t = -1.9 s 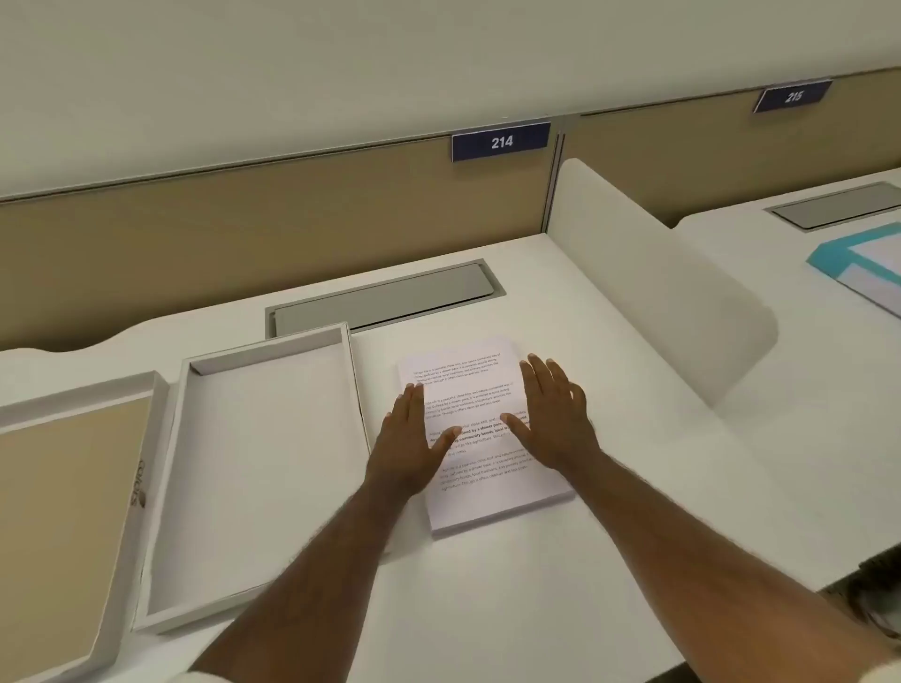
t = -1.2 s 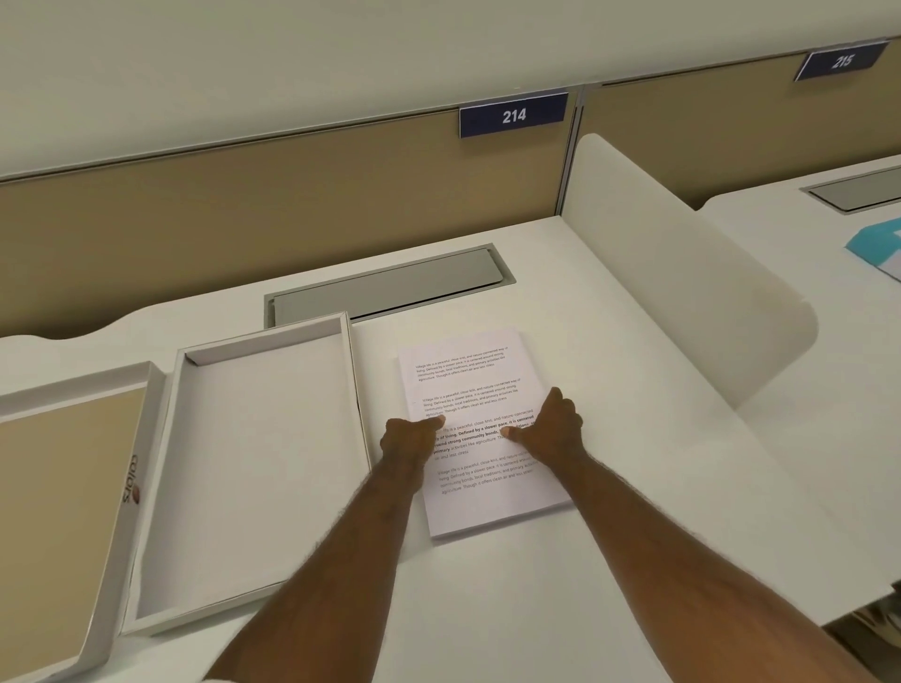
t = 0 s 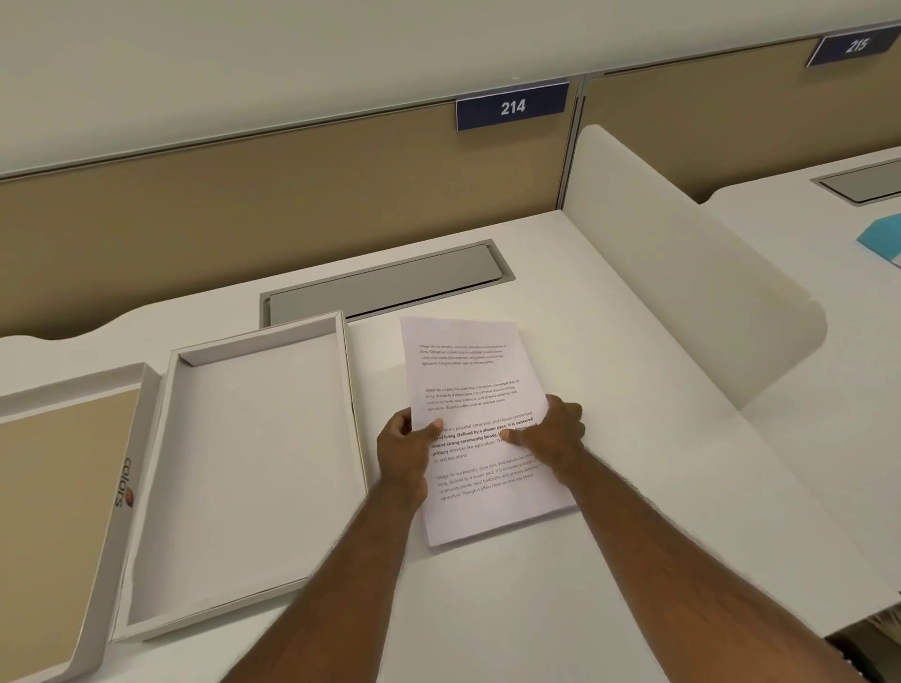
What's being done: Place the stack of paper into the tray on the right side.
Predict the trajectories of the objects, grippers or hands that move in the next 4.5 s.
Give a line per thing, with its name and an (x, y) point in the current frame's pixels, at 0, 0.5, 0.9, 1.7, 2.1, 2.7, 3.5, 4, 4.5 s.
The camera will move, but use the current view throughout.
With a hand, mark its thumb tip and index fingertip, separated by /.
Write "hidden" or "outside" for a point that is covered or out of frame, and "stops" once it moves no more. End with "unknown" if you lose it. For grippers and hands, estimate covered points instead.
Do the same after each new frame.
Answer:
stack of printed paper: (479, 423) (491, 364) (485, 358) (482, 349) (358, 375) (257, 441) (265, 445) (264, 450) (252, 452)
left hand: (444, 429)/(432, 414) (442, 381)/(423, 371) (440, 354)/(406, 332) (416, 343)/(405, 339) (289, 363)/(282, 364) (189, 428)/(183, 440) (199, 451)/(188, 447) (205, 468)/(190, 443) (194, 456)/(187, 430)
right hand: (501, 430)/(541, 404) (536, 355)/(553, 346) (532, 348)/(561, 326) (544, 351)/(554, 341) (419, 352)/(427, 341) (299, 413)/(319, 402) (308, 421)/(328, 412) (292, 435)/(325, 416) (266, 437)/(300, 395)

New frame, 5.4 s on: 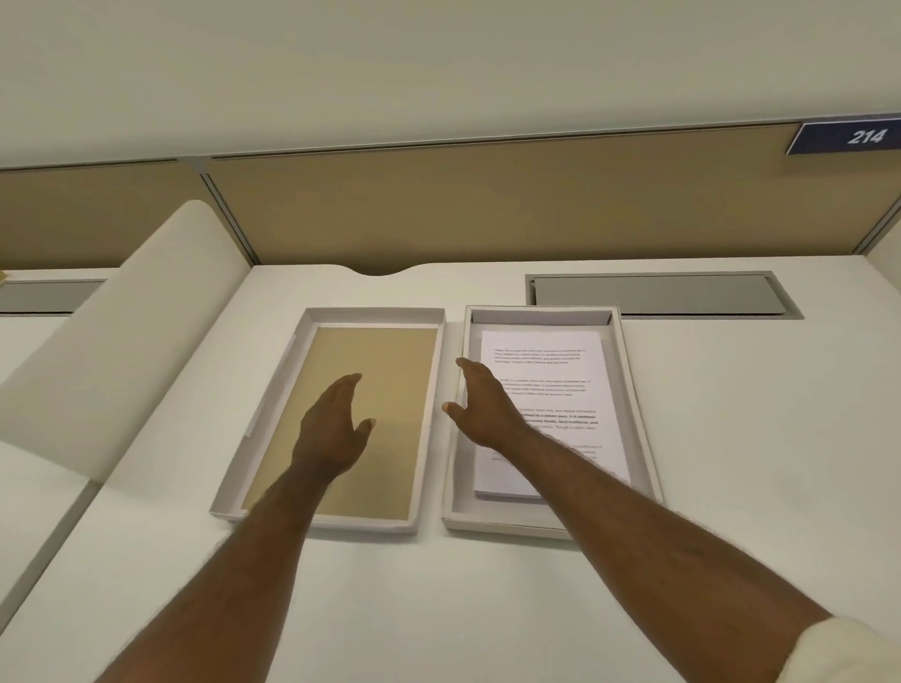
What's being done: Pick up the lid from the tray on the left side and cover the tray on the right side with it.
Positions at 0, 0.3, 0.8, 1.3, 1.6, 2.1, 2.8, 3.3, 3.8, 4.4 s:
green and white box lid: (349, 413) (349, 413) (350, 400) (397, 301) (445, 271) (538, 161) (517, 226) (547, 316) (538, 366) (548, 385)
left hand: (367, 422)/(350, 377) (274, 444)/(248, 407) (242, 431)/(251, 410) (299, 351)/(310, 331) (359, 325)/(361, 305) (523, 293)/(512, 287) (436, 294)/(442, 288) (446, 340)/(465, 350) (449, 384)/(455, 403) (456, 391)/(451, 374)
right hand: (444, 404)/(461, 358) (410, 423)/(435, 381) (427, 413)/(429, 380) (512, 337)/(503, 290) (546, 298)/(549, 257) (446, 234)/(491, 210) (686, 299)/(671, 249) (664, 317)/(645, 307) (635, 358)/(637, 352) (635, 372)/(635, 354)

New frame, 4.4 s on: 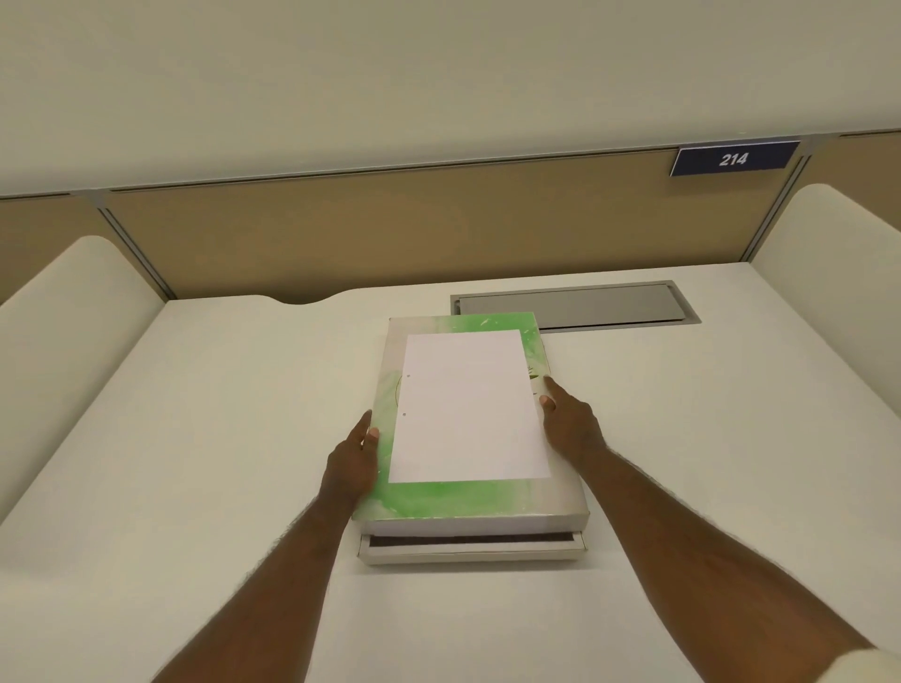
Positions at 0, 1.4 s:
green and white box lid: (469, 410) (467, 437)
left hand: (372, 425)/(369, 407) (405, 426)/(389, 398)
right hand: (546, 391)/(547, 373) (514, 419)/(532, 396)

